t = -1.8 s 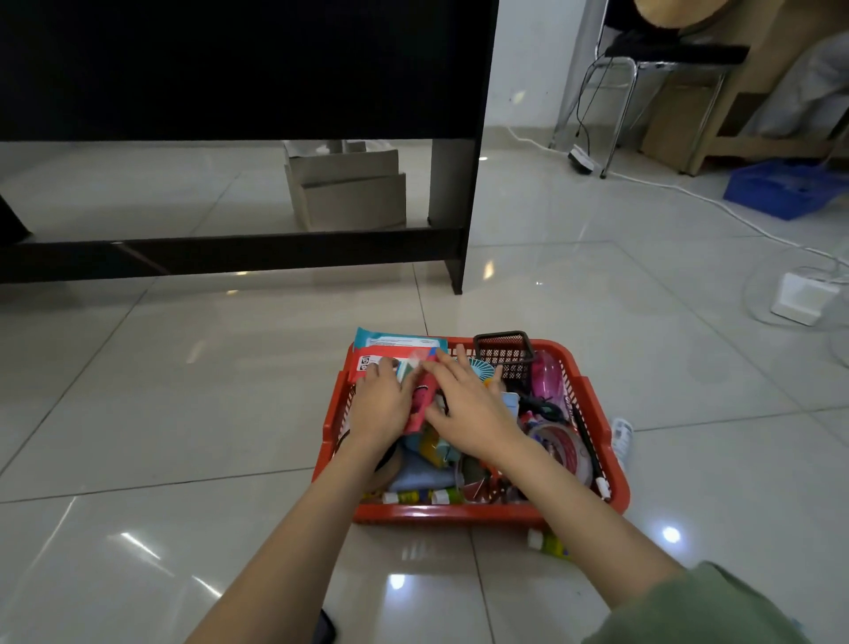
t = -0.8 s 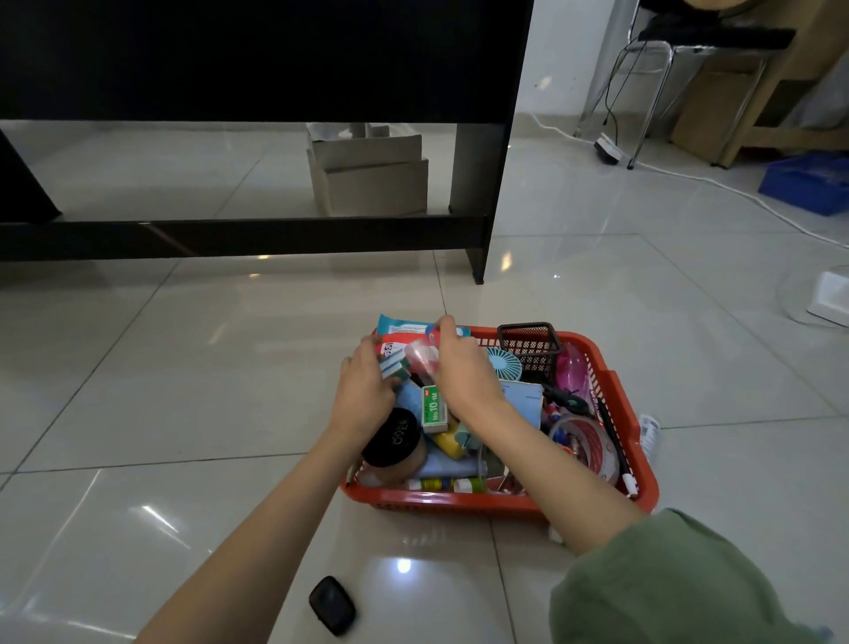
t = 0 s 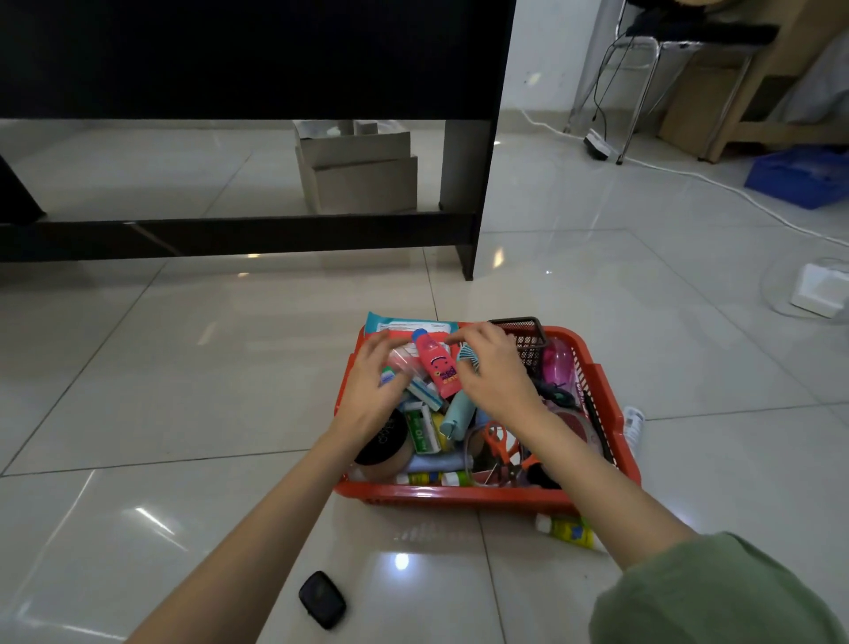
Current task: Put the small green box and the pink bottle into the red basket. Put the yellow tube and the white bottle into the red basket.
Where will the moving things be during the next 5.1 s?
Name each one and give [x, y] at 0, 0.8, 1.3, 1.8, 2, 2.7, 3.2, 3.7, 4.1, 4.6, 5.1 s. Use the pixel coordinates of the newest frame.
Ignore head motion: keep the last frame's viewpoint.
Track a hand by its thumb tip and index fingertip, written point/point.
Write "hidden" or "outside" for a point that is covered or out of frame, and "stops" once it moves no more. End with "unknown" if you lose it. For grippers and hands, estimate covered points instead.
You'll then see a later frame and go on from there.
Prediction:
red plastic basket: [487, 418] [454, 428] [371, 447] stops
small green box: [389, 378] [273, 415] stops
pink bottle with blue cap: [438, 363] [335, 385] stops
yellow glue tube: [570, 531] [570, 531] [570, 531] [493, 520] [457, 548] [454, 551] [459, 492] [466, 447] [491, 474] [472, 483] [472, 483]
small lime green cap: hidden outside outside outside outside [617, 627] [595, 587] hidden hidden hidden hidden
white spray bottle: [631, 429] [631, 429] [631, 429] [631, 429] [631, 429] [631, 429] [631, 429] [631, 429] [625, 442] [563, 415] [470, 460]
left hand: [411, 366]/[412, 344] [324, 409]/[327, 435] [235, 406]/[206, 420] [550, 548]/[564, 566] [496, 573]/[505, 589] [484, 574]/[492, 588] [471, 477]/[505, 507] [491, 470]/[489, 461] [522, 504]/[514, 466] [457, 461]/[451, 431] [437, 501]/[444, 453]
right hand: [459, 356]/[444, 338] [596, 470]/[593, 469] [579, 539]/[576, 501] [548, 557]/[547, 587] [529, 508]/[536, 502] [541, 557]/[544, 551] [502, 475]/[509, 473] [593, 426]/[611, 415] [625, 481]/[629, 459] [585, 439]/[585, 432] [491, 463]/[480, 452]

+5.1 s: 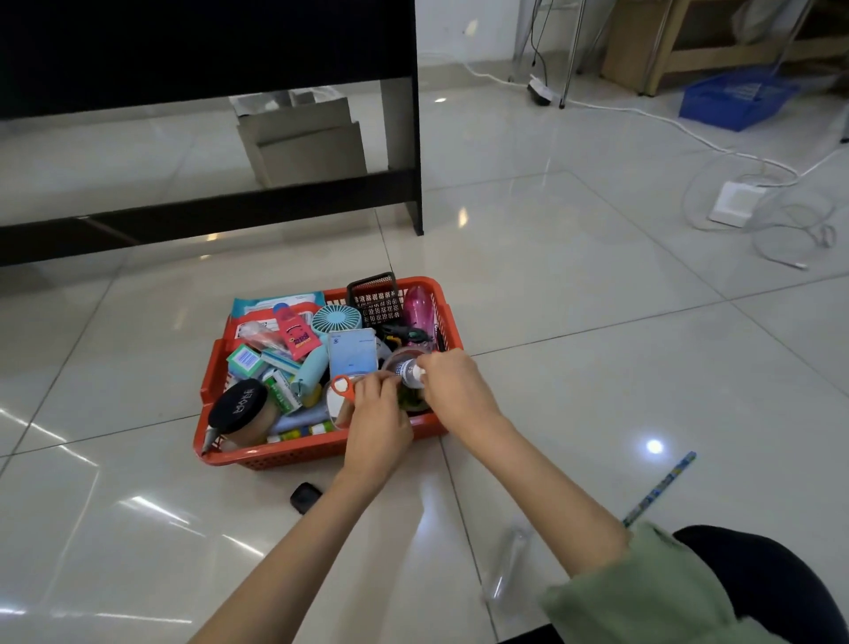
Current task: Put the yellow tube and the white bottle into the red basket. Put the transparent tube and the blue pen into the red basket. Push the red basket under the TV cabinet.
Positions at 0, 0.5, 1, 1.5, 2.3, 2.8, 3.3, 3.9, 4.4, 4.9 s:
white spray bottle: [413, 370] [435, 371] stops
transparent spray tube: [508, 563] [508, 563] [484, 511] [468, 492] [305, 428] [344, 395] [371, 401] [363, 273] stops
blue patterned pen: [658, 490] [658, 490] [658, 490] [524, 495] [329, 427] hidden hidden hidden hidden hidden
left hand: [390, 408]/[394, 372] [492, 469]/[495, 461] [495, 542]/[469, 514] [483, 514]/[453, 505] [318, 443]/[295, 430] [299, 434]/[296, 396] [332, 465]/[324, 410] [407, 485]/[384, 416] unknown
right hand: [428, 369]/[420, 364] [592, 391]/[617, 388] [625, 467]/[624, 481] [511, 494]/[542, 489] [411, 362]/[389, 362] [381, 387]/[370, 377] [486, 381]/[470, 370] [819, 394]/[784, 370] outside outside

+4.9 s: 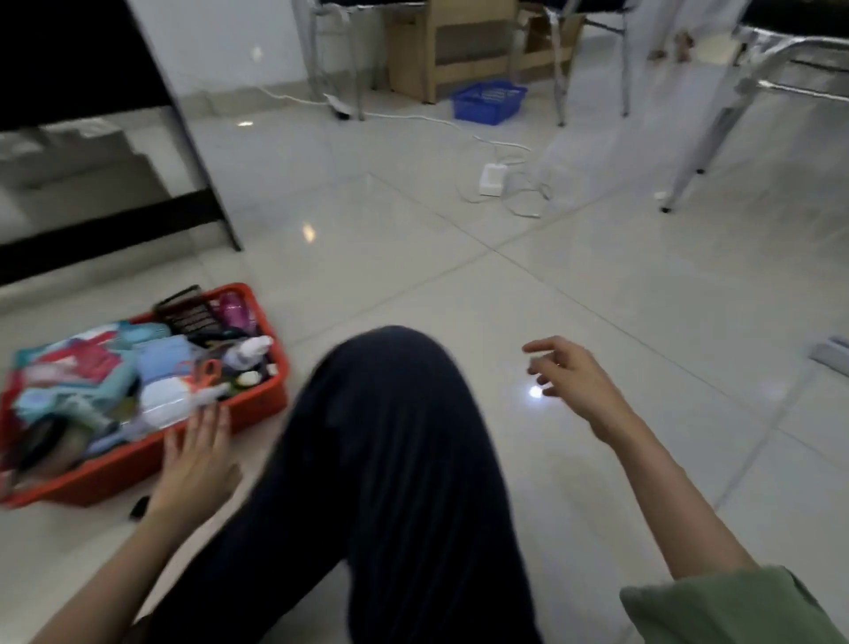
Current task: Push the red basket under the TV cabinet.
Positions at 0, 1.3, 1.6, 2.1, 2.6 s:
red plastic basket: [143, 396] [131, 282] [127, 278] [126, 296] [126, 296]
left hand: [239, 447]/[218, 412] [32, 349]/[46, 367] [57, 351]/[54, 378] [104, 463]/[101, 493] [46, 535]/[52, 539]
right hand: [533, 361]/[518, 350] [239, 271]/[240, 276] [238, 275]/[238, 289] [208, 404]/[217, 410] [160, 477]/[156, 469]

